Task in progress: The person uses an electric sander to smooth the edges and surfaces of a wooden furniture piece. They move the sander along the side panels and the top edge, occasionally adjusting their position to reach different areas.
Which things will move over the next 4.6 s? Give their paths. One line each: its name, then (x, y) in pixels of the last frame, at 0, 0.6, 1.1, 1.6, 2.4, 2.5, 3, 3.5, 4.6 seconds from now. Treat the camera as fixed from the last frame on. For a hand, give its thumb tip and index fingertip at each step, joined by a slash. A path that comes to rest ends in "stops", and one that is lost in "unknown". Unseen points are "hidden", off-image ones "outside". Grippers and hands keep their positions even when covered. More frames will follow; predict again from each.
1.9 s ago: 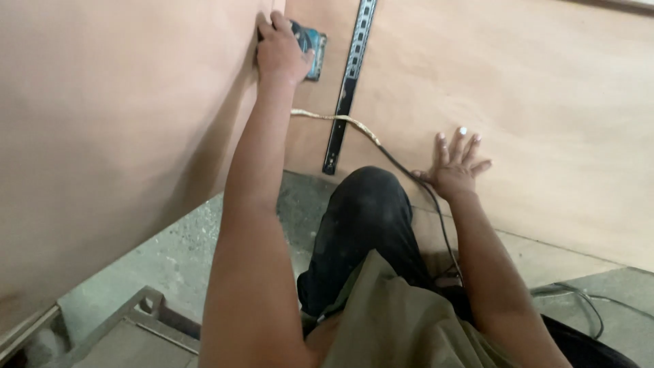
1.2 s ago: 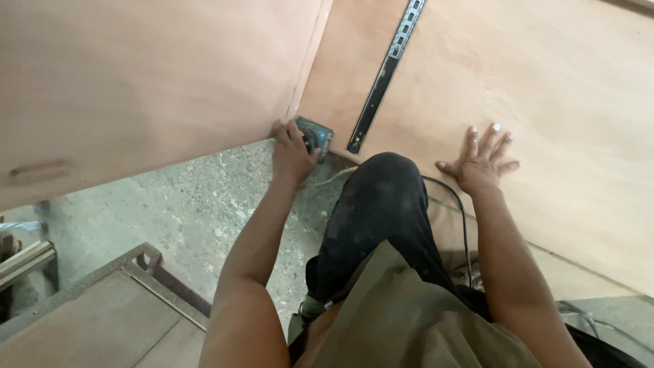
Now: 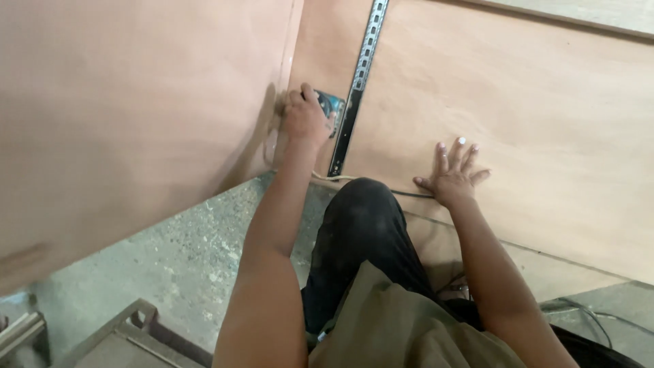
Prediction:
teal corded electric palm sander: (325, 111) (349, 11) (323, 82) (328, 11) (390, 69) (481, 70) (616, 49) outside outside
left hand: (333, 114)/(304, 84) (360, 2)/outside (332, 84)/(302, 54) (334, 7)/outside (395, 70)/(352, 36) (487, 81)/(450, 40) (591, 45)/(562, 45) outside outside
right hand: (414, 180)/(441, 144) (412, 179)/(439, 146) (412, 178)/(439, 146) (416, 178)/(440, 146) (583, 185)/(598, 177) (578, 173)/(607, 141) (547, 94)/(600, 13) outside outside

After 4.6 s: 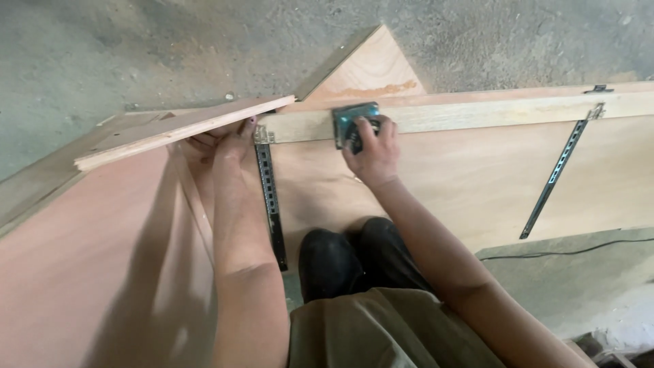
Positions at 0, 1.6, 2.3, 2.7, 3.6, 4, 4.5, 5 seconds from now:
teal corded electric palm sander: (357, 126) (306, 132) (289, 132) (292, 136) (333, 126) (379, 128) (288, 134) (306, 135)
left hand: (253, 109)/(235, 133) (193, 158)/(206, 136) (183, 152)/(215, 138) (268, 115)/(231, 129) (227, 107)/(243, 127) (182, 137)/(216, 117) (180, 148)/(216, 134) (228, 96)/(199, 127)
right hand: (348, 144)/(357, 120) (298, 146)/(309, 122) (285, 148)/(290, 125) (286, 152)/(290, 130) (329, 141)/(337, 118) (378, 140)/(389, 121) (296, 163)/(282, 146) (314, 167)/(306, 152)

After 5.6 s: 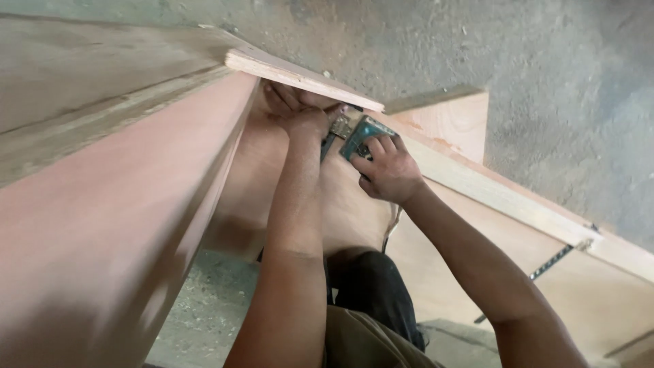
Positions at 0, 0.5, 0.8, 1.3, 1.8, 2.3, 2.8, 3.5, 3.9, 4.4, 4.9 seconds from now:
teal corded electric palm sander: (369, 143) (383, 147) (384, 142) (385, 139) (380, 131) (433, 152) (484, 192) (421, 148) (489, 190) (551, 221) (487, 171)
left hand: (338, 82)/(278, 90) (338, 88)/(279, 95) (337, 90)/(278, 96) (337, 91)/(278, 97) (335, 96)/(277, 99) (334, 104)/(278, 96) (331, 110)/(276, 92) (337, 110)/(286, 101) (318, 108)/(260, 89) (282, 85)/(261, 82) (325, 102)/(260, 73)
right hand: (362, 175)/(356, 158) (376, 178)/(371, 161) (380, 179)/(369, 164) (382, 175)/(370, 164) (378, 171)/(369, 158) (428, 184)/(426, 165) (479, 205)/(499, 194) (398, 162)/(418, 148) (480, 195)/(500, 190) (561, 227)/(577, 224) (472, 172)/(491, 171)

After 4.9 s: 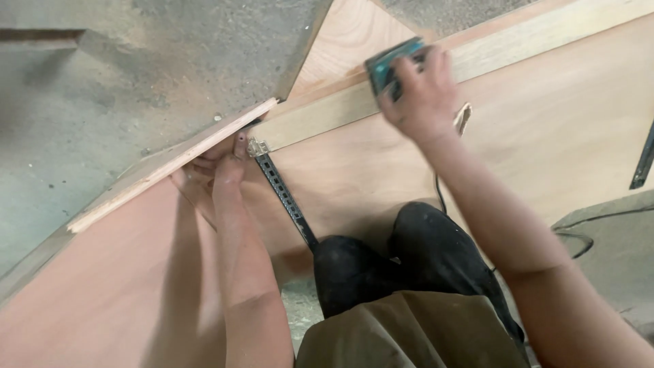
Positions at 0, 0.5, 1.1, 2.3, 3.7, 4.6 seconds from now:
teal corded electric palm sander: (398, 68) (361, 97) (572, 31) (404, 93) outside (357, 115)
left hand: (244, 133)/(190, 157) (241, 129)/(223, 156) (233, 135)/(213, 163) (406, 119)/(402, 75) outside (360, 136)/(346, 98)
right hand: (384, 83)/(401, 65) (351, 120)/(354, 100) (587, 26)/(613, 3) (586, 119)/(616, 115) (581, 127)/(606, 121) (583, 130)/(614, 123)

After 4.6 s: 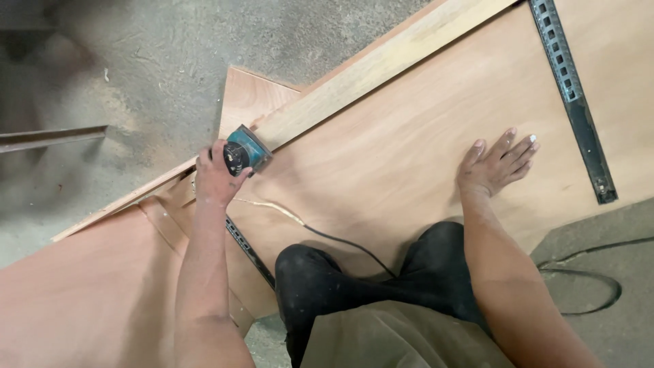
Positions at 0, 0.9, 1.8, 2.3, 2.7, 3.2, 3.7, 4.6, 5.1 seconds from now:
teal corded electric palm sander: (243, 153) (387, 29) outside (438, 16) (467, 6) outside outside (380, 51) outside
left hand: (253, 169)/(226, 141) (391, 51)/outside outside (441, 32)/outside (467, 32)/outside (504, 3)/outside (504, 8)/outside (386, 65)/(369, 13) outside

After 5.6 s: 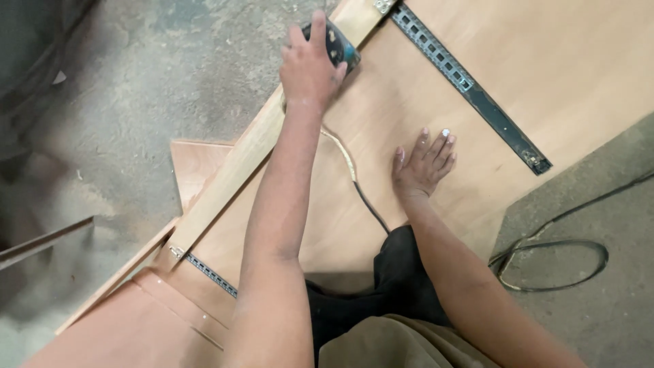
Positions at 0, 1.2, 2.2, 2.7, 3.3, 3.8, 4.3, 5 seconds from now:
teal corded electric palm sander: (336, 47) (255, 161) (364, 19) (265, 124) (206, 216) (182, 243) (217, 193) (257, 157)
left hand: (346, 66)/(318, 14) (268, 179)/(240, 151) (376, 37)/(349, 1) (284, 135)/(246, 110) (219, 225)/(186, 213) (195, 255)/(161, 241) (230, 207)/(197, 185) (275, 169)/(242, 141)
right hand: (401, 147)/(427, 129) (402, 147)/(431, 128) (400, 148)/(427, 129) (406, 145)/(432, 127) (410, 142)/(438, 124) stops

